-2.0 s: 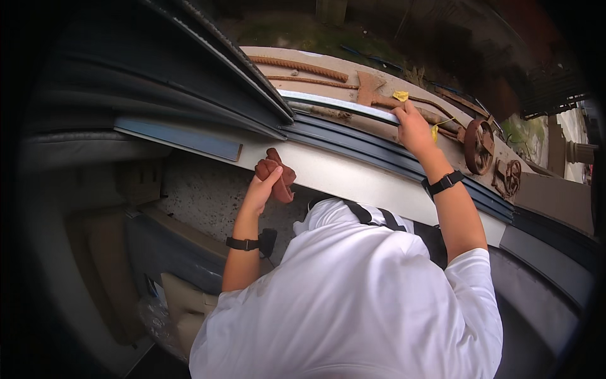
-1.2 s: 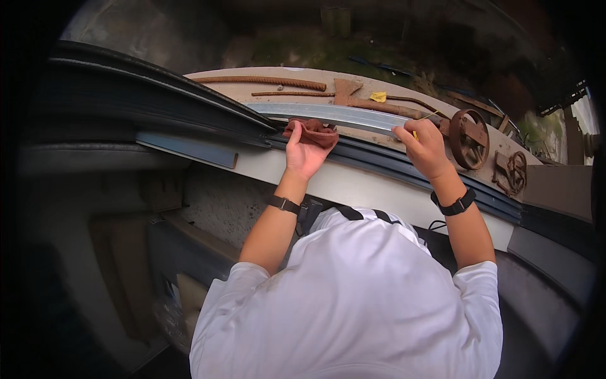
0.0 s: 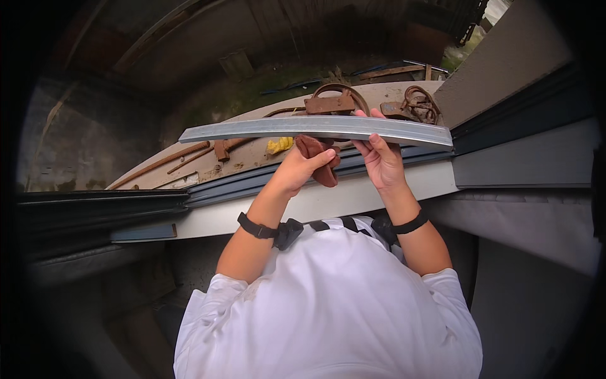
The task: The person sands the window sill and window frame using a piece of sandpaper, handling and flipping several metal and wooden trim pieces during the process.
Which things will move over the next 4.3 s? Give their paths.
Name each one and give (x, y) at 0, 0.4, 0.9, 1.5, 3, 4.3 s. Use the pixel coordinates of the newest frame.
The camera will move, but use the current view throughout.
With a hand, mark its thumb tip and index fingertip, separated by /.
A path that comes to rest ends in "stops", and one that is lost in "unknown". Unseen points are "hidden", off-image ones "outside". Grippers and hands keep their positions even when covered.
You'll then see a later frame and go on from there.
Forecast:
silver metal channel strip: (317, 126) (346, 140) (310, 151) (384, 160) (353, 150) (313, 152)
reddish-brown cloth: (319, 159) (302, 140) (421, 178) (359, 151) (300, 134) (448, 151)
left hand: (333, 150)/(333, 150) (361, 168)/(336, 105) (407, 202)/(444, 159) (332, 174)/(374, 142) (293, 153)/(304, 124) (424, 187)/(463, 134)
right hand: (372, 134)/(372, 111) (354, 163)/(355, 117) (344, 184)/(362, 135) (332, 179)/(349, 129) (403, 189)/(411, 122) (458, 166)/(430, 100)

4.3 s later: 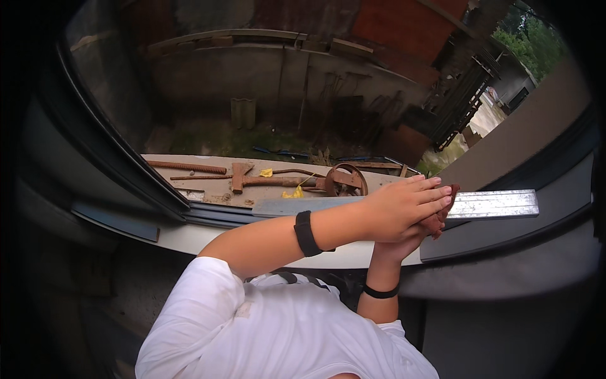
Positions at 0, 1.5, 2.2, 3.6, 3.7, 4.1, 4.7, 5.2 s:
silver metal channel strip: (355, 203) (421, 222) (375, 211) (429, 326) (433, 333) (433, 340) (433, 297) (375, 276)
reddish-brown cloth: (442, 208) (386, 236) (333, 222) (353, 290) (367, 301) (393, 330) (345, 310) (288, 290)
left hand: (427, 228)/(450, 200) (374, 254)/(395, 228) (327, 227)/(345, 201) (348, 294)/(374, 285) (367, 312)/(394, 301) (393, 345)/(421, 337) (337, 309)/(362, 299) (284, 281)/(306, 272)
right hand: (443, 220)/(433, 185) (476, 228)/(466, 197) (434, 240)/(432, 192) (469, 373)/(482, 348) (467, 372)/(479, 347) (455, 358)/(461, 334) (436, 324)/(448, 307) (385, 301)/(401, 288)

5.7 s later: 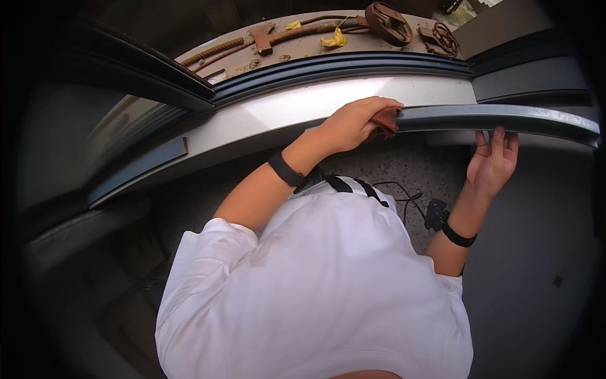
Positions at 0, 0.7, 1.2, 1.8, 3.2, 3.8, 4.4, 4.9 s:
silver metal channel strip: (454, 117) (410, 54) (307, 8) (250, 38) (255, 49) stops
reddish-brown cloth: (384, 120) (256, 149) (261, 178) (297, 225) (403, 133) (467, 91) (396, 89) (465, 89)
left hand: (366, 118)/(394, 102) (251, 148)/(254, 135) (256, 180)/(249, 167) (291, 227)/(282, 220) (325, 113)/(326, 101) (346, 174)/(345, 167) (359, 160)/(360, 157) (365, 167)/(366, 163)
right hand: (500, 129)/(506, 118) (494, 77)/(490, 70) outside (256, 37)/(267, 36) (429, 116)/(414, 111) (459, 94)/(464, 94) (386, 106)/(388, 97) (456, 95)/(463, 90)

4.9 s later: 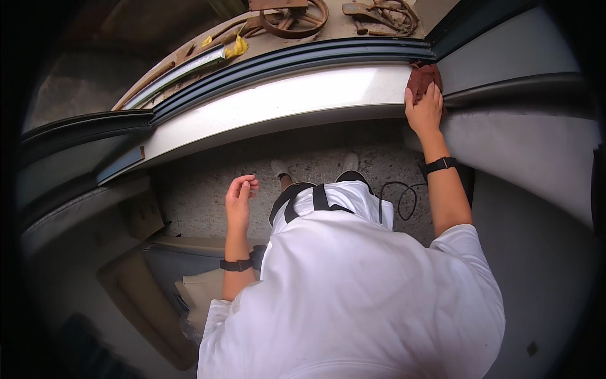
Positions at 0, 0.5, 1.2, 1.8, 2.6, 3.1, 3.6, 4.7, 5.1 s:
reddish-brown cloth: (424, 80) (331, 80) (325, 85) (246, 99) (181, 236) (153, 188) (170, 160) (232, 89) (231, 109)
left hand: (246, 181)/(253, 176) (217, 172)/(223, 168) (214, 169)/(220, 166) (225, 214)/(229, 209) (210, 269)/(211, 264) (160, 205)/(164, 192) (172, 148)/(174, 139) (140, 172)/(134, 163) (131, 164)/(132, 149)
right hand: (405, 89)/(423, 81) (305, 103)/(319, 90) (316, 111)/(327, 82) (239, 127)/(249, 105) (172, 226)/(178, 230) (139, 170)/(148, 176) (171, 171)/(160, 161) (233, 93)/(233, 79) (233, 125)/(233, 106)

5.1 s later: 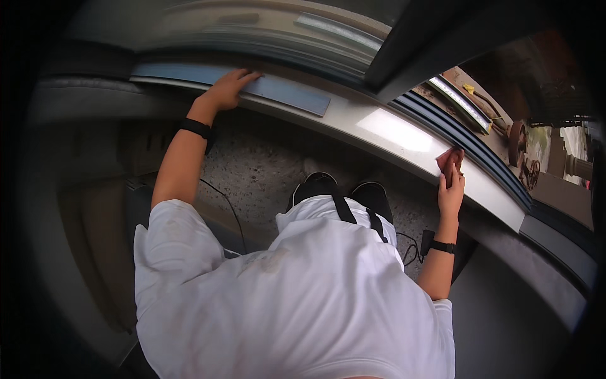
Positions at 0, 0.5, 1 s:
reddish-brown cloth: (450, 162) (447, 157) (441, 152)
blue-grey wooden trim plank: (232, 81) (240, 95) (279, 150)
left hand: (236, 92)/(258, 74) (239, 106)/(263, 86) (283, 168)/(294, 126)
right hand: (442, 176)/(454, 163) (433, 168)/(448, 151) (426, 164)/(440, 146)

